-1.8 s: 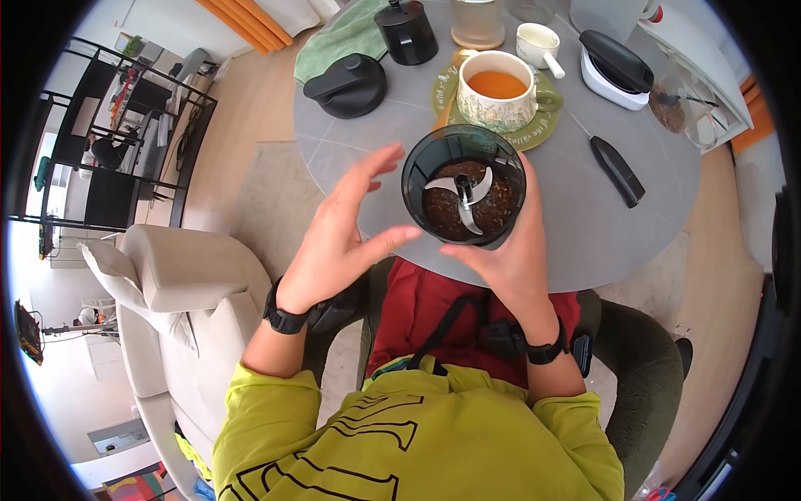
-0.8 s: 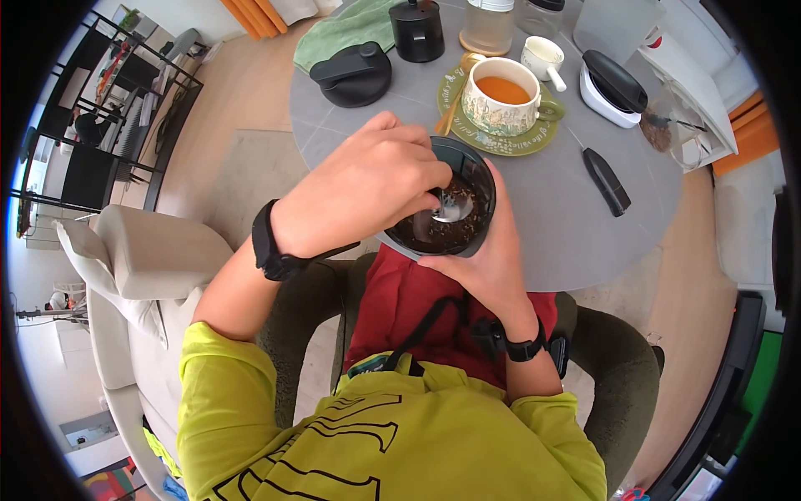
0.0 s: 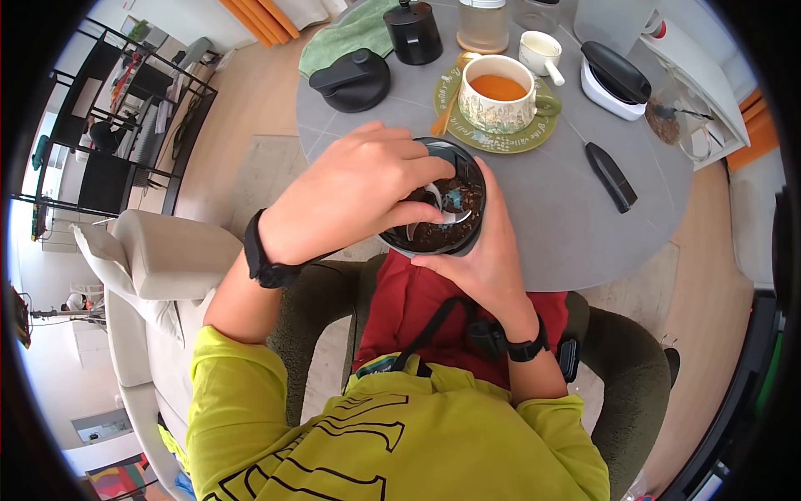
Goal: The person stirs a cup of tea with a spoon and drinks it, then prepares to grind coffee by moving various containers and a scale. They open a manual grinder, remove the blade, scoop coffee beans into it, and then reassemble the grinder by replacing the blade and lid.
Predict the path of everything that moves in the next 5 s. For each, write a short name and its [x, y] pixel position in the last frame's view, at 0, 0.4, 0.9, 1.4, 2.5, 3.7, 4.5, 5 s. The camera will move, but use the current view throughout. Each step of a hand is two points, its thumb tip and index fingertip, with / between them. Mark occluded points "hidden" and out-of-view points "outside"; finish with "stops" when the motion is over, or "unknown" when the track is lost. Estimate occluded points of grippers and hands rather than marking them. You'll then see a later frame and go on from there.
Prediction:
metal grinder blade with black shaft: [438, 204] [441, 207] [438, 208] [433, 210] [440, 208] [411, 154] [393, 133] [365, 131]
left hand: [423, 210]/[439, 179] [422, 211]/[434, 189] [423, 210]/[431, 182] [412, 208]/[435, 186] [427, 221]/[434, 186] [386, 155]/[391, 130] [350, 142]/[358, 117] [349, 127]/[350, 110]

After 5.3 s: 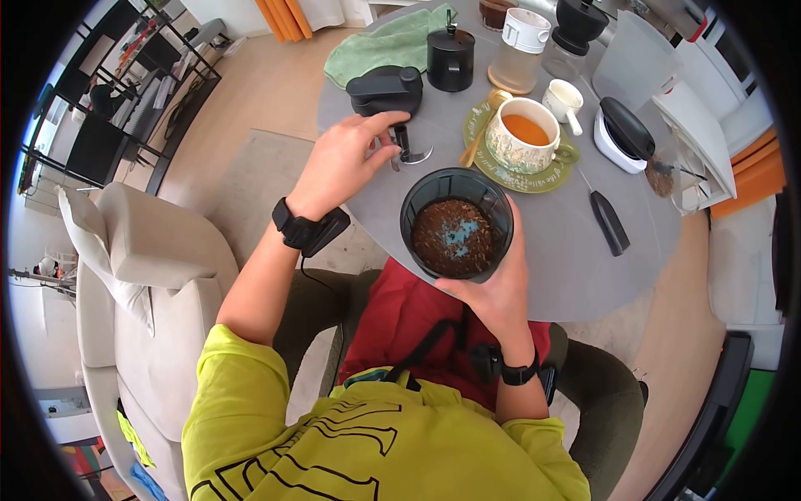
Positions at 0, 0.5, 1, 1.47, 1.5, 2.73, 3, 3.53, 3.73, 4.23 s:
dark translucent grinder container: [457, 225] [459, 224] [503, 259] [486, 273] [487, 270] [501, 257] [497, 256] [522, 247] [505, 255] [498, 257]
left hand: [392, 151]/[403, 124] [367, 214]/[380, 161] [402, 293]/[433, 208] [408, 310]/[438, 213] [408, 310]/[437, 213] [404, 293]/[432, 208] [400, 286]/[428, 218] [372, 270]/[367, 264] [371, 275]/[362, 268] [370, 277]/[361, 270]
right hand: [434, 282]/[506, 198] [435, 281]/[514, 195] [466, 316]/[568, 236] [442, 338]/[543, 244] [443, 337]/[544, 243] [467, 308]/[567, 240] [453, 313]/[550, 235] [474, 304]/[570, 242] [461, 312]/[559, 241] [453, 315]/[556, 239]

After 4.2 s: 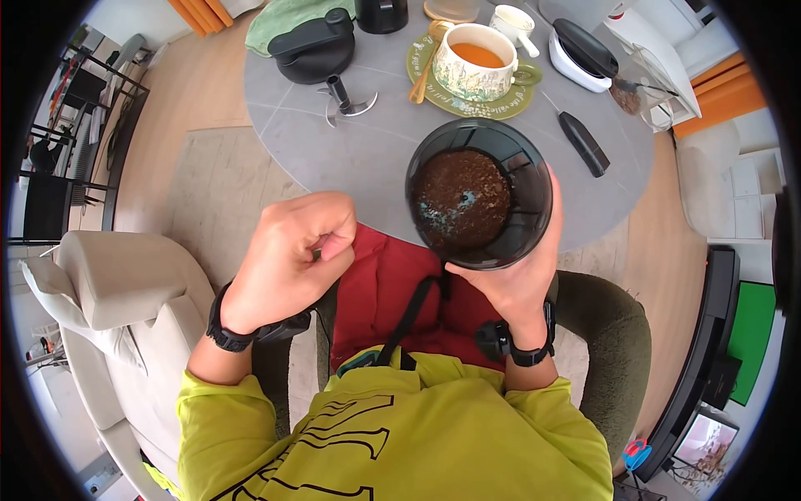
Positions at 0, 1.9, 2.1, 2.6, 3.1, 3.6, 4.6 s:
dark translucent grinder container: [477, 194] [474, 185] [483, 180] [458, 188] [482, 183] [469, 162] [469, 159]
left hand: [332, 249]/[318, 243] [333, 250]/[318, 243] [337, 249]/[324, 240] [337, 248]/[324, 239] [338, 247]/[325, 238] [325, 233]/[313, 229] [337, 85]/[335, 70]
right hand: [438, 271]/[540, 163] [444, 252]/[537, 155] [449, 246]/[545, 156] [429, 257]/[526, 151] [458, 255]/[550, 158] [440, 225]/[524, 135] [441, 221]/[523, 133]

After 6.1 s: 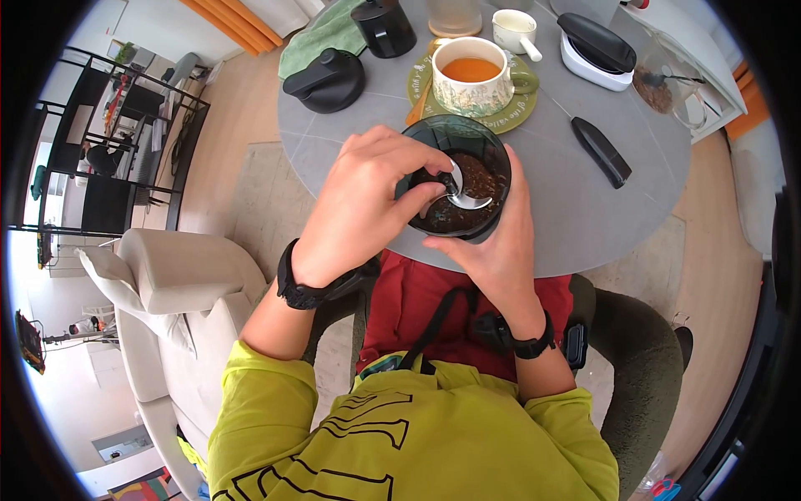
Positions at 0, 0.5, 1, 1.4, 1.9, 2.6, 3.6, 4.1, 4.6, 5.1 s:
dark translucent grinder container: [458, 178] [460, 178] [460, 178] [457, 179] [458, 179] [447, 180] [458, 209] [459, 215] [459, 221] [459, 227]
black grinder lid with crank handle: [325, 80] [325, 80] [325, 80] [325, 80] [325, 80] [325, 80] [430, 146] [451, 174] stops
left hand: [429, 191]/[443, 159] [442, 192]/[455, 166] [446, 188]/[448, 165] [435, 174]/[434, 152] [435, 177]/[439, 154] [312, 102]/[274, 79] [368, 126]/[378, 80] [407, 155]/[414, 111] [410, 157]/[422, 120] [426, 189]/[423, 112]

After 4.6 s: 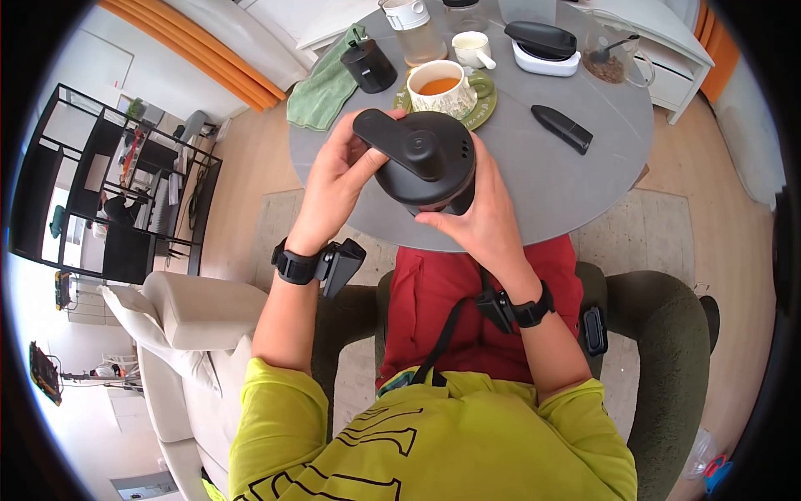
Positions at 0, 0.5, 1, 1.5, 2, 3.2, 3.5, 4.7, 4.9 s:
dark translucent grinder container: [441, 198] [442, 203] [417, 200] [416, 200] [406, 209] [401, 215] stops
black grinder lid with crank handle: [422, 155] [420, 159] [403, 155] [407, 148] [401, 155] [387, 164] [384, 165] stops
left hand: [387, 141]/[393, 117] [405, 168]/[397, 116] [409, 209]/[381, 126] [414, 203]/[374, 128] [405, 202]/[376, 132] [403, 199]/[376, 133] [401, 200]/[374, 132] [399, 205]/[373, 134] [398, 208]/[373, 134]

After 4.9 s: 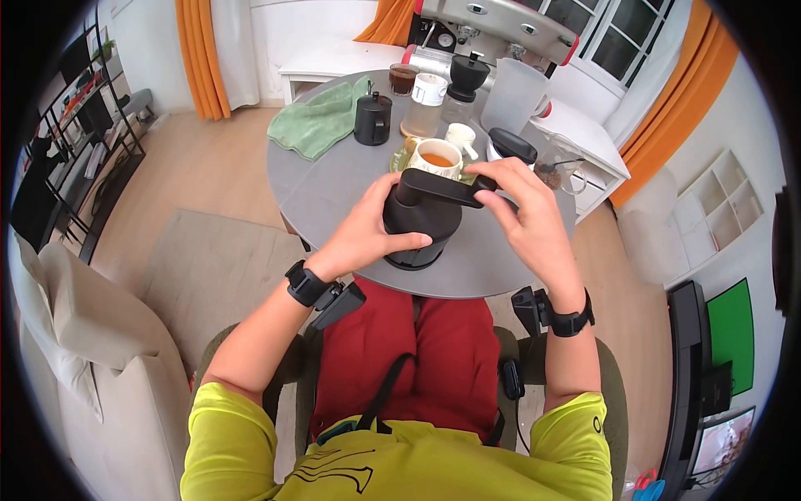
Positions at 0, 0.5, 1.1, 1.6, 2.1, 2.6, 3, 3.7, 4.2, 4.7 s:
dark translucent grinder container: [416, 252] [415, 252] [425, 252] [423, 252] [422, 253] [422, 251] [424, 251] [435, 243] [438, 242] [444, 241]
left hand: [429, 243]/[408, 178] [427, 237]/[411, 166] [421, 224]/[440, 177] [418, 221]/[438, 177] [420, 220]/[438, 177] [423, 220]/[436, 172] [423, 221]/[435, 172] [427, 240]/[418, 173] [426, 219]/[413, 172] [420, 200]/[425, 185]
right hand: [485, 196]/[477, 168] [482, 200]/[476, 167] [490, 197]/[480, 169] [488, 198]/[478, 171] [488, 193]/[477, 167] [487, 199]/[476, 171] [484, 200]/[479, 165] [462, 223]/[488, 167] [423, 256]/[460, 192] [427, 255]/[462, 193]

